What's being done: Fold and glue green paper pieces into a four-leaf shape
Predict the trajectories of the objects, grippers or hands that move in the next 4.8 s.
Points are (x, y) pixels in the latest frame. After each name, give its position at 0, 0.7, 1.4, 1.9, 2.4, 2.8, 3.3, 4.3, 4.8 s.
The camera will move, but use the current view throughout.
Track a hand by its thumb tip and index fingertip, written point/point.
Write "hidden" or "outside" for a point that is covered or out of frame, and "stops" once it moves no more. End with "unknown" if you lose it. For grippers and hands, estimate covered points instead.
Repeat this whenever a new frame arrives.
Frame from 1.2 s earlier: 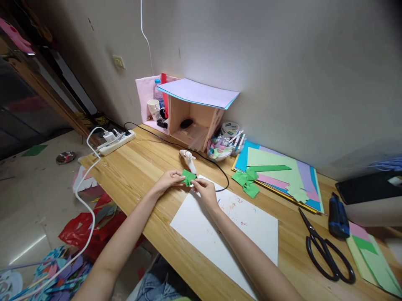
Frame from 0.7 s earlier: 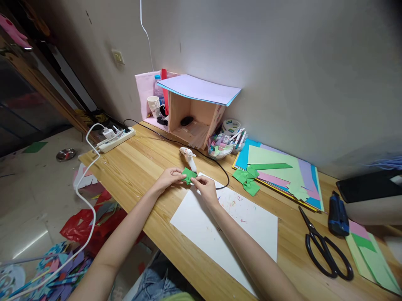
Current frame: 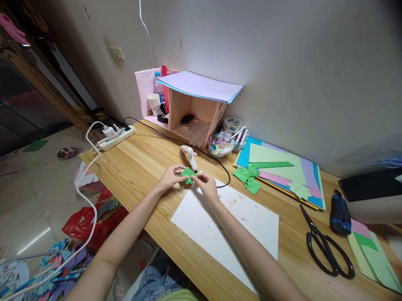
folded green paper leaf: (188, 176) (189, 177) (189, 176) (189, 175) (187, 175) (188, 177) (184, 173) (220, 181) (220, 180)
left hand: (189, 178)/(187, 170) (190, 180)/(190, 173) (188, 179)/(190, 171) (187, 178)/(190, 170) (189, 177)/(188, 168) (190, 178)/(189, 170) (185, 175)/(185, 172) (224, 180)/(219, 182) (225, 177)/(222, 180)
right hand: (193, 177)/(193, 178) (197, 173)/(194, 179) (197, 174)/(194, 178) (194, 176)/(193, 179) (195, 175)/(192, 177) (193, 177)/(192, 180) (198, 173)/(195, 179) (256, 180)/(257, 178) (255, 194)/(254, 192)

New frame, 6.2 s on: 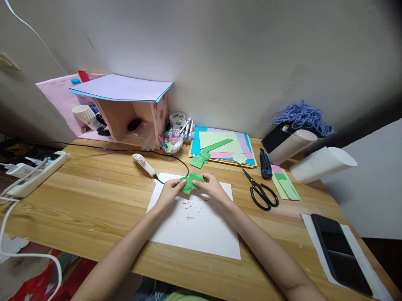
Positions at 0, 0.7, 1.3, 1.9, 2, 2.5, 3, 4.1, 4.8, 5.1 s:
folded green paper leaf: (187, 186) (187, 186) (187, 187) (184, 191) (176, 188) (128, 191) (125, 196) (123, 197) stops
folded green paper leaf: (195, 180) (195, 181) (195, 182) (192, 185) (186, 184) (130, 189) (127, 192) stops
white hot glue gun: (143, 163) (143, 163) (143, 163) (143, 163) (143, 163) (143, 163) (143, 165) (144, 181) stops
left hand: (187, 181)/(189, 187) (188, 181)/(190, 187) (189, 184)/(191, 187) (190, 188)/(188, 190) (181, 187)/(180, 188) (125, 198)/(128, 197) (129, 198)/(128, 199) (125, 199)/(128, 199) stops
right hand: (193, 182)/(196, 181) (193, 184)/(195, 181) (193, 184)/(195, 182) (191, 188)/(192, 183) (190, 189)/(190, 182) (169, 182)/(169, 181) (142, 176)/(146, 170) (148, 188)/(152, 195) stops

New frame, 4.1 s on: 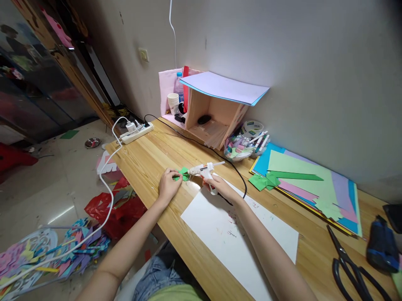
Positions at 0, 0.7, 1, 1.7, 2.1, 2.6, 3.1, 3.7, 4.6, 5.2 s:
folded green paper leaf: (180, 174) (179, 175) (179, 175) (179, 174) (180, 174) (183, 172) (183, 172) (184, 172) (181, 178) (246, 181)
folded green paper leaf: (185, 175) (185, 175) (185, 175) (185, 175) (186, 175) (187, 176) (187, 175) (187, 175) (187, 175) (256, 184)
white hot glue gun: (203, 171) (203, 170) (203, 169) (203, 169) (205, 170) (207, 168) (209, 166) (210, 166) (202, 156) (204, 155)
left hand: (181, 176)/(182, 178) (181, 176)/(182, 177) (181, 176)/(182, 177) (181, 176)/(182, 177) (182, 175)/(182, 177) (183, 174)/(182, 176) (183, 175)/(181, 175) (185, 174)/(180, 178) (185, 179)/(182, 173) (248, 190)/(256, 178)
right hand: (206, 178)/(205, 186) (205, 178)/(208, 188) (205, 177)/(209, 187) (204, 177)/(201, 184) (205, 177)/(200, 183) (208, 174)/(203, 182) (210, 172)/(204, 179) (211, 172)/(205, 178) (209, 168)/(216, 158) (260, 183)/(262, 192)

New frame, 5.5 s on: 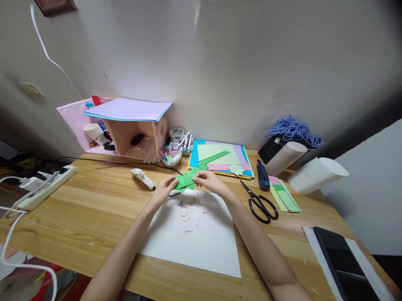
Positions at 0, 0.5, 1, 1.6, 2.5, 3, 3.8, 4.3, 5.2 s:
folded green paper leaf: (181, 183) (178, 189) (177, 195) (173, 191) (174, 189) (176, 188) (176, 191) stops
folded green paper leaf: (188, 179) (185, 188) (182, 188) (177, 182) stops
folded green paper leaf: (203, 166) (203, 166) (205, 167) (198, 167) (185, 181) (186, 180) (185, 183) (184, 186) (184, 186)
left hand: (180, 179)/(182, 177) (182, 191)/(181, 191) (182, 189)/(179, 192) (177, 183)/(176, 181) (177, 183)/(177, 181) (177, 185)/(178, 182) (177, 185)/(178, 183) stops
right hand: (192, 179)/(197, 183) (188, 185)/(193, 189) (204, 170)/(205, 165) (199, 170)/(204, 169) (185, 182)/(188, 180) (184, 181)/(190, 183) (184, 183)/(186, 185) (183, 184)/(185, 186) (182, 182)/(190, 186)

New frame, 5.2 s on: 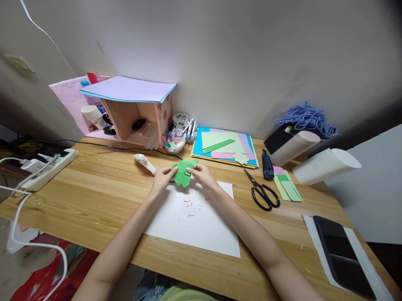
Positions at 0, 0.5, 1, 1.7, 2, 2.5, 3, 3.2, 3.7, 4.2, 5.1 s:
folded green paper leaf: (180, 178) (180, 178) (181, 179) (180, 182) (180, 182) (128, 183) (126, 195) stops
folded green paper leaf: (182, 168) (182, 168) (182, 169) (180, 171) (180, 171) (132, 180) (124, 187) stops
folded green paper leaf: (187, 172) (187, 173) (188, 175) (187, 178) (187, 178) (137, 182) (132, 195) (133, 193) (134, 194) stops
white hot glue gun: (144, 162) (144, 162) (144, 162) (144, 162) (144, 162) (144, 162) (144, 162) (144, 165) (149, 167) (149, 182) (147, 183)
left hand: (179, 169)/(179, 172) (178, 168)/(179, 172) (180, 170)/(180, 173) (181, 174)/(181, 175) (181, 173)/(181, 175) (125, 191)/(129, 186) (125, 205)/(129, 196) (130, 198)/(129, 198) (125, 197)/(129, 199) stops
right hand: (186, 168)/(193, 173) (187, 168)/(194, 172) (187, 170)/(193, 173) (185, 172)/(192, 176) (185, 172)/(191, 176) (179, 177)/(181, 180) (163, 174)/(164, 178) (148, 172)/(154, 164) (151, 175)/(151, 175) (151, 190)/(152, 194) (148, 191)/(152, 196)

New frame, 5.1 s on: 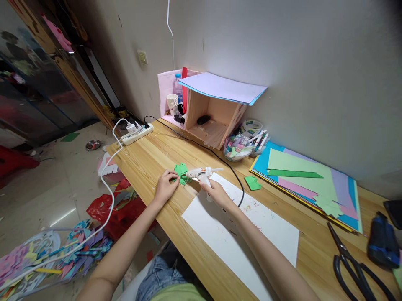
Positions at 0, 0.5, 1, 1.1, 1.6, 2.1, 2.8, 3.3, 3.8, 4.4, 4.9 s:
folded green paper leaf: (179, 175) (179, 175) (179, 175) (179, 175) (179, 175) (180, 174) (182, 175) (182, 174) (176, 165) (175, 167) (184, 171)
folded green paper leaf: (181, 168) (181, 169) (181, 169) (181, 169) (181, 169) (182, 169) (182, 168) (181, 168) (178, 160) (178, 161) (188, 163)
folded green paper leaf: (184, 179) (183, 180) (183, 180) (183, 180) (184, 180) (184, 180) (187, 177) (187, 177) (180, 168) (181, 170) (188, 176)
white hot glue gun: (202, 174) (201, 174) (200, 173) (200, 173) (203, 173) (205, 174) (213, 168) (215, 167) (200, 152) stops
left hand: (179, 178)/(181, 179) (179, 178)/(181, 179) (179, 178)/(181, 179) (179, 178)/(181, 179) (180, 179)/(182, 179) (183, 177)/(182, 178) (183, 176)/(180, 177) (183, 177)/(180, 177) (178, 170)/(176, 161) (176, 167)/(172, 159) (187, 167)/(185, 169)
right hand: (202, 182)/(201, 188) (202, 182)/(199, 188) (200, 182)/(199, 187) (200, 182)/(199, 188) (202, 181)/(199, 188) (204, 181)/(202, 189) (213, 174)/(208, 181) (213, 173)/(209, 179) (199, 159)/(198, 158) (200, 167)/(203, 158) (204, 171)/(204, 170)

